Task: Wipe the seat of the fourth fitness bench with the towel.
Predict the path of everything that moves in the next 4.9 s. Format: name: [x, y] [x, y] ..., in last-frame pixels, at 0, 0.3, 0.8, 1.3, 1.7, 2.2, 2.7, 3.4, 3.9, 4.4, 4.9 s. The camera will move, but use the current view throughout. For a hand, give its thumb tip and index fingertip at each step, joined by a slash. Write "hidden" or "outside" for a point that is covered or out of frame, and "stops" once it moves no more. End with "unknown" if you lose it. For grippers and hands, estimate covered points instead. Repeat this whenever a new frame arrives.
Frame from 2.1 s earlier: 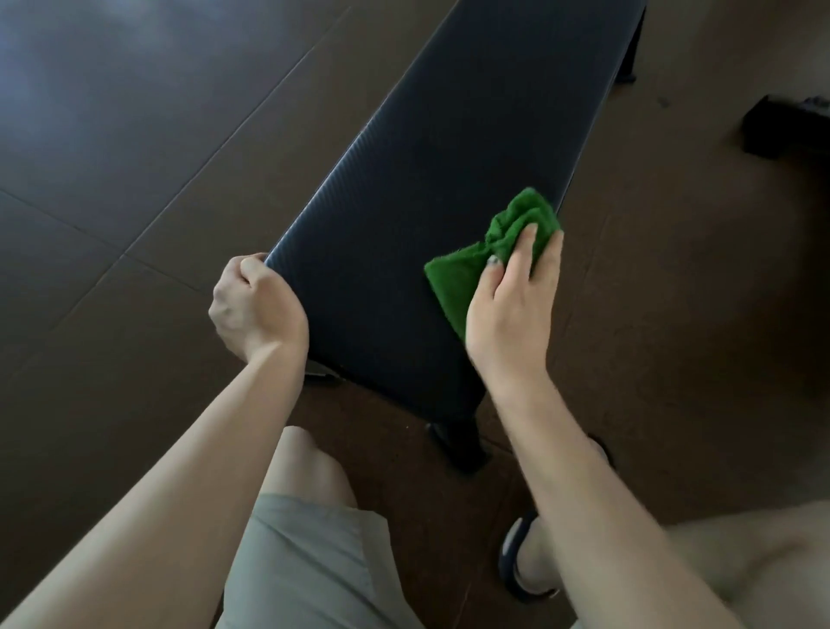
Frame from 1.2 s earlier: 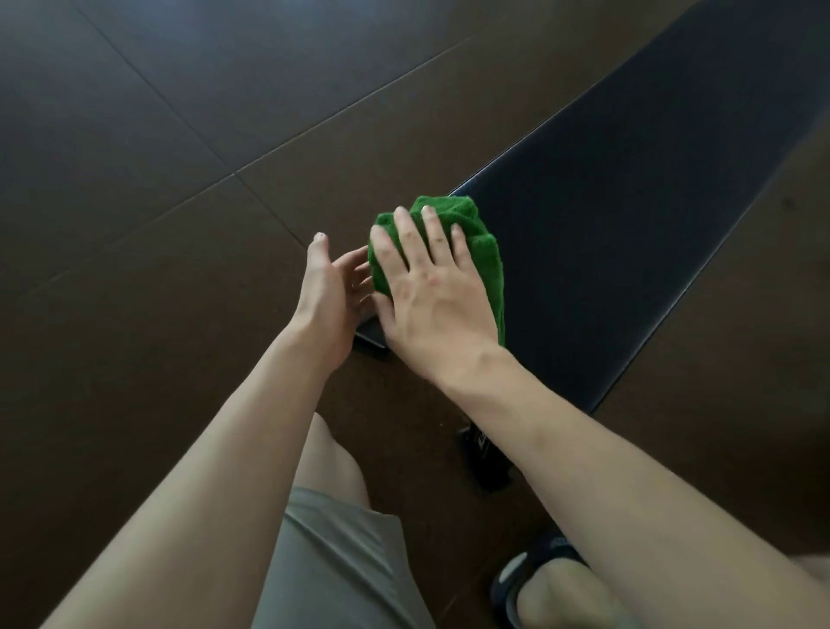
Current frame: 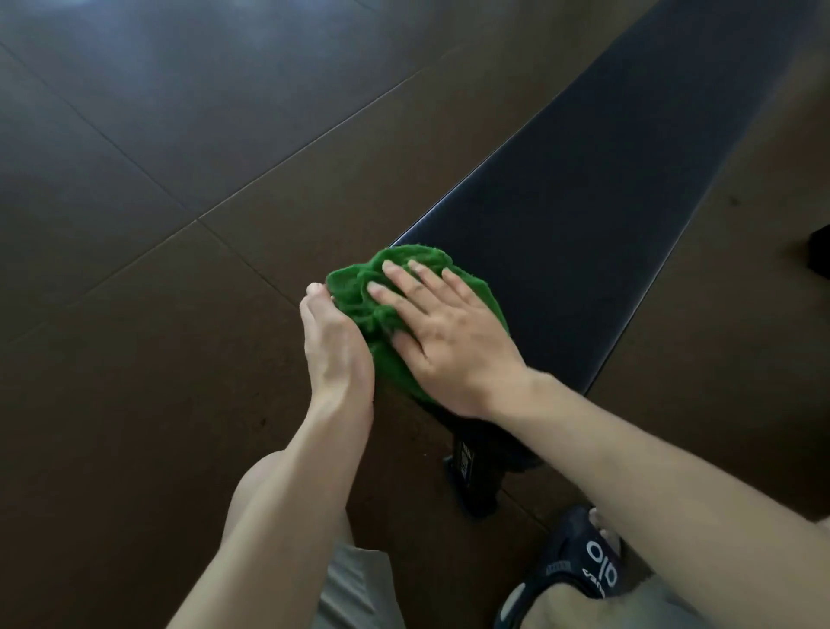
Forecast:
green towel: [412, 309] [505, 212] [525, 229] [535, 288] [605, 176] [646, 173] [609, 235] [544, 329] [697, 128] [696, 131] [683, 138]
left hand: [312, 282]/[342, 279] [365, 279]/[348, 274] [348, 286]/[349, 275] [456, 276]/[415, 271] [583, 306]/[549, 291] [587, 302]/[552, 280] [581, 303]/[558, 273] [577, 293]/[522, 279] [690, 169]/[658, 162] [670, 164]/[657, 172] [670, 169]/[659, 180]
right hand: [388, 326]/[373, 278] [479, 209]/[486, 177] [509, 233]/[500, 196] [538, 315]/[497, 273] [584, 194]/[565, 158] [633, 182]/[613, 152] [594, 254]/[569, 217] [567, 389]/[510, 352] [700, 141]/[663, 128] [695, 139]/[663, 115] [679, 159]/[651, 133]

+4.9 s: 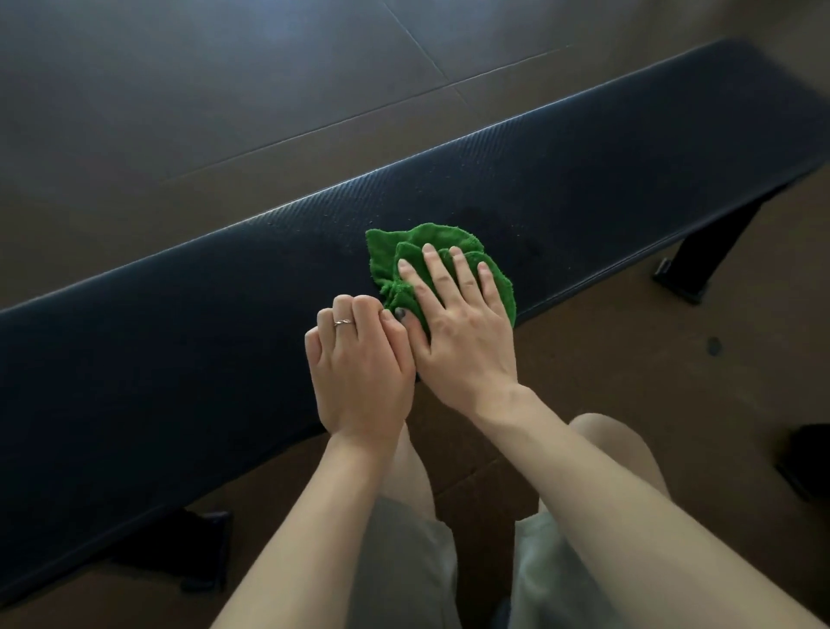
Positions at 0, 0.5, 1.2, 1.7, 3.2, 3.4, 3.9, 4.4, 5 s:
green towel: [438, 280] [554, 232] [429, 302] [382, 332] [454, 244] [383, 211] [462, 179] [613, 227] [559, 159]
left hand: [376, 318]/[374, 324] [380, 314]/[377, 320] [506, 282]/[473, 246] [447, 279]/[395, 251] [467, 224]/[438, 186] [379, 182]/[352, 173] [478, 152]/[438, 137] [650, 228]/[606, 192] [577, 131]/[545, 106]
right hand: [406, 307]/[410, 261] [522, 241]/[535, 207] [560, 203]/[551, 172] [562, 200]/[550, 170] [526, 189]/[513, 166] [523, 187]/[510, 168] [633, 140]/[627, 121] [655, 153]/[641, 125] [662, 146]/[641, 125]

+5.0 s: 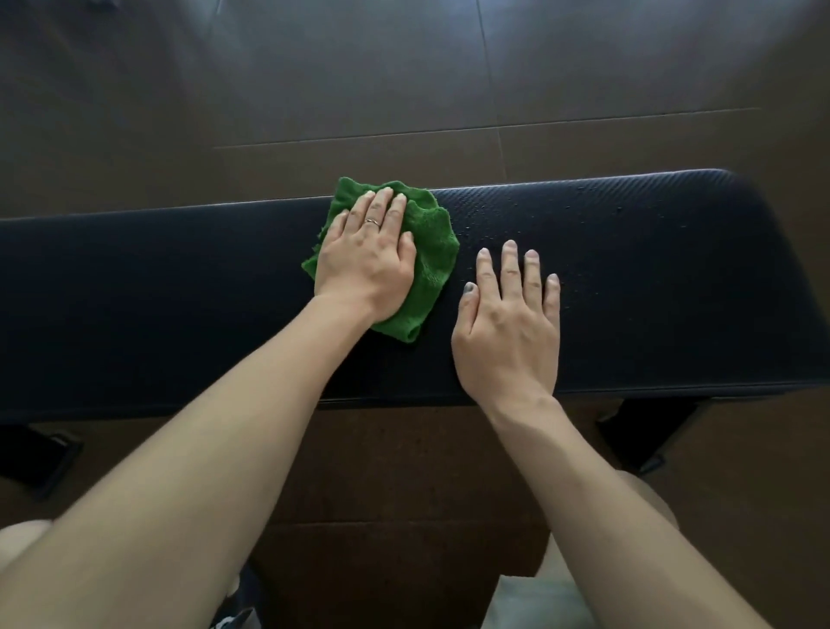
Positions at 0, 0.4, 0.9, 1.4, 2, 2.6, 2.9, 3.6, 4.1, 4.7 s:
green towel: [386, 254] [385, 321] [463, 220] [487, 289] [493, 339] [576, 315] [719, 305] [638, 221] [702, 222] [717, 338]
left hand: [404, 231]/[395, 191] [406, 309]/[394, 258] [479, 192]/[465, 198] [526, 289]/[526, 236] [533, 330]/[500, 284] [615, 293]/[581, 244] [797, 304]/[767, 244] [680, 189]/[662, 161] [773, 197]/[751, 184] [767, 359]/[780, 312]
right hand: [476, 285]/[492, 248] [475, 284]/[489, 249] [573, 264]/[593, 234] [608, 265]/[624, 245] [723, 262]/[728, 230] outside/[793, 259] [829, 267]/[757, 277] [817, 255]/[766, 280] outside/[764, 284] outside/[784, 278]

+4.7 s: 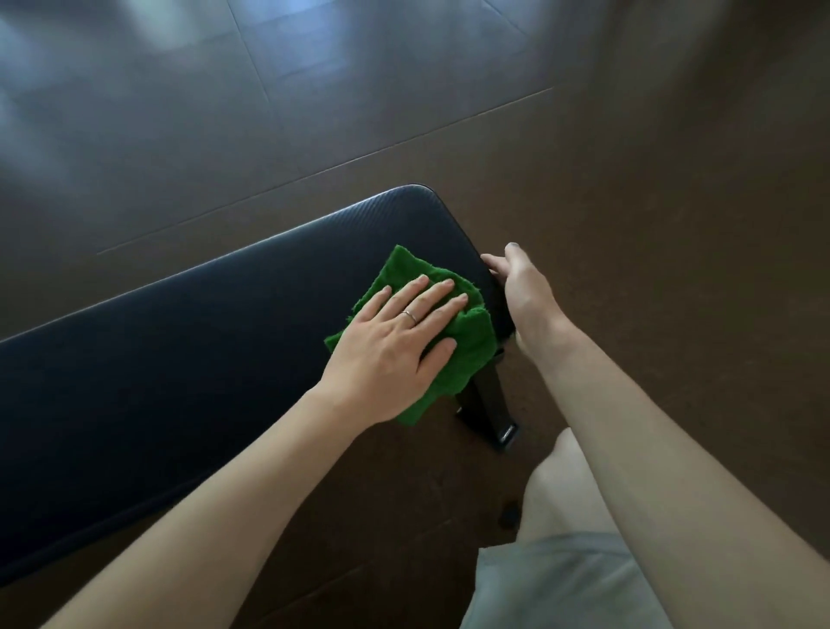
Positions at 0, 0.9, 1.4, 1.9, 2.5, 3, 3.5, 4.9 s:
green towel: [415, 331] [379, 269] [381, 240] [423, 323] [753, 135] hidden hidden hidden
left hand: [448, 336]/[457, 291] [397, 254]/[403, 223] [409, 220]/[384, 189] [471, 319]/[467, 293] outside unknown
right hand: [508, 238]/[481, 254] [455, 261]/[478, 248] [496, 235]/[489, 235] [459, 258]/[483, 247] outside/[729, 63] unknown

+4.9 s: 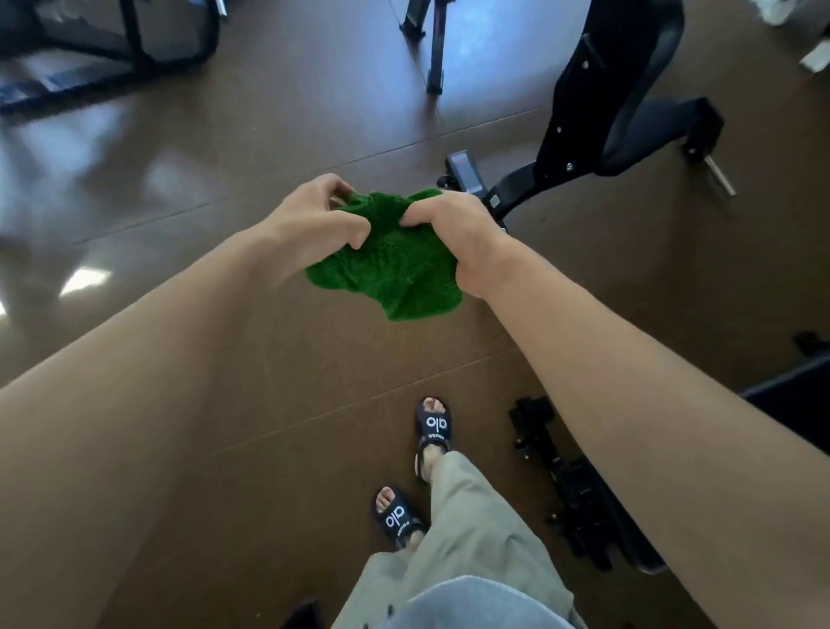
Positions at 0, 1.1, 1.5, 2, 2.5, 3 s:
green towel: [389, 253] outside outside outside outside outside
left hand: [363, 237]/[364, 207] outside outside outside outside outside
right hand: [403, 229]/[400, 220] outside outside outside outside outside

